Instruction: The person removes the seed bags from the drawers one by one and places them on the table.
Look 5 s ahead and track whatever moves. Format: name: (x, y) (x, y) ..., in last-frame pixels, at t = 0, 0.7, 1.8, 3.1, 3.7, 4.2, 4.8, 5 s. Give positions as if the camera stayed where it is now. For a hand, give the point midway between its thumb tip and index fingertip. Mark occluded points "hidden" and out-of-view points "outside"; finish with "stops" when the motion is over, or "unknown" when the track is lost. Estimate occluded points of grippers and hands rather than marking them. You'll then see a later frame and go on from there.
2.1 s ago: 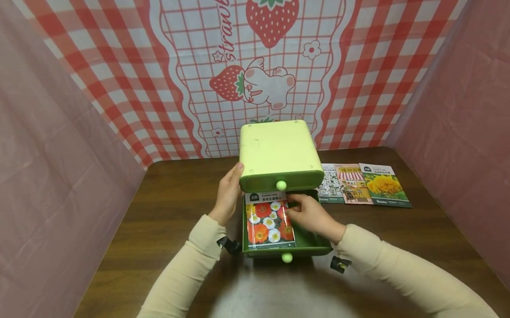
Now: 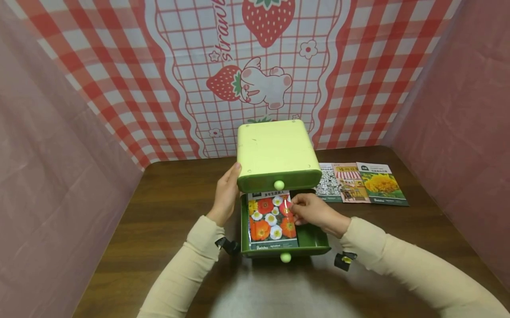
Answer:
red and white poppy seed packet: (272, 219) (275, 219) (298, 222) (377, 207) (349, 214) (342, 223) stops
right hand: (294, 208) (290, 211) (311, 209) (390, 202) (362, 213) (353, 221) (353, 224) (354, 225)

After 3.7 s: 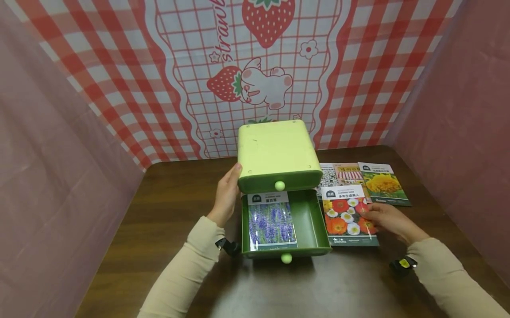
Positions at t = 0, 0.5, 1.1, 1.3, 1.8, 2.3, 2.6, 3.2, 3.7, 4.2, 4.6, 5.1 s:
red and white poppy seed packet: (349, 215) (343, 224) (340, 225) (340, 225) (339, 226) (339, 226) (341, 212) stops
right hand: (363, 214) (354, 221) (355, 224) (355, 226) (356, 227) (357, 224) (354, 209) (345, 186) (310, 201) (291, 207) (285, 212) (284, 217)

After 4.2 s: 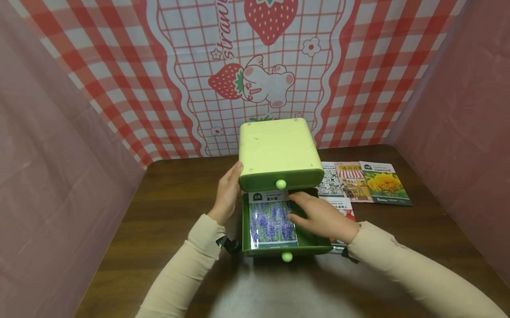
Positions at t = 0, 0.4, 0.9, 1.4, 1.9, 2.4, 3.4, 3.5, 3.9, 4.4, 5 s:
purple lavender seed packet: (272, 219) (272, 219) (272, 220) (269, 220) (270, 220) (269, 220) (270, 220) (270, 219) (275, 219) (278, 217) (288, 216)
right hand: (292, 206) (286, 210) (285, 216) (285, 214) (285, 208) (290, 200) (292, 214) (292, 213) (296, 210) (301, 209) (313, 209)

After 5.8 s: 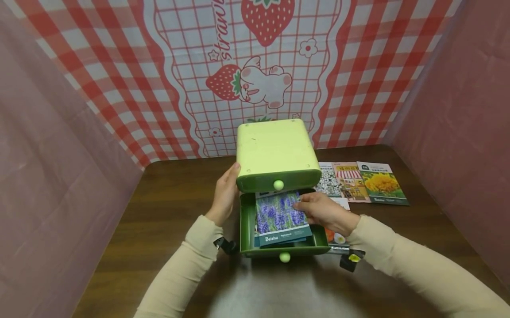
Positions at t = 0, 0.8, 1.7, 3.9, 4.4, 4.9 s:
purple lavender seed packet: (281, 216) (285, 219) (289, 216) hidden (373, 216) (371, 220)

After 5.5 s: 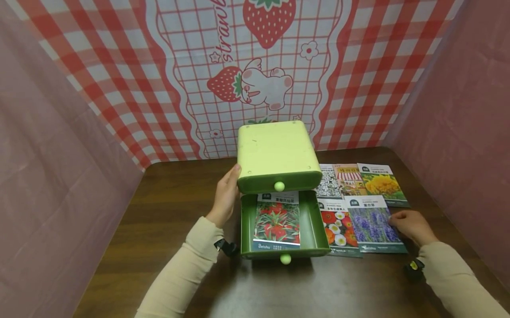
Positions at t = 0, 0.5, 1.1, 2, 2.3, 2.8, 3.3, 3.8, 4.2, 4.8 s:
right hand: (396, 220) (396, 224) (397, 224) (380, 187) (358, 184) (310, 200) (293, 206) (291, 212) (289, 213) (289, 202)

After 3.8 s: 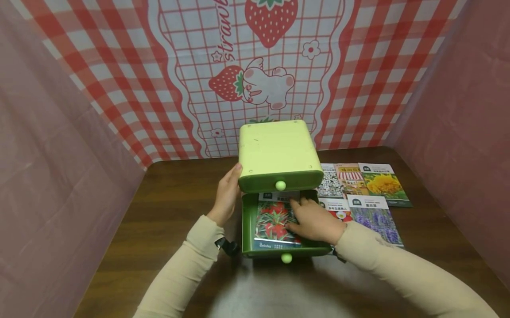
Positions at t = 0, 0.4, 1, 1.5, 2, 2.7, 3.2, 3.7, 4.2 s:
right hand: (292, 211) (290, 212) (291, 202) (290, 200) (291, 201) (289, 206) (291, 215) (293, 211) (296, 209)

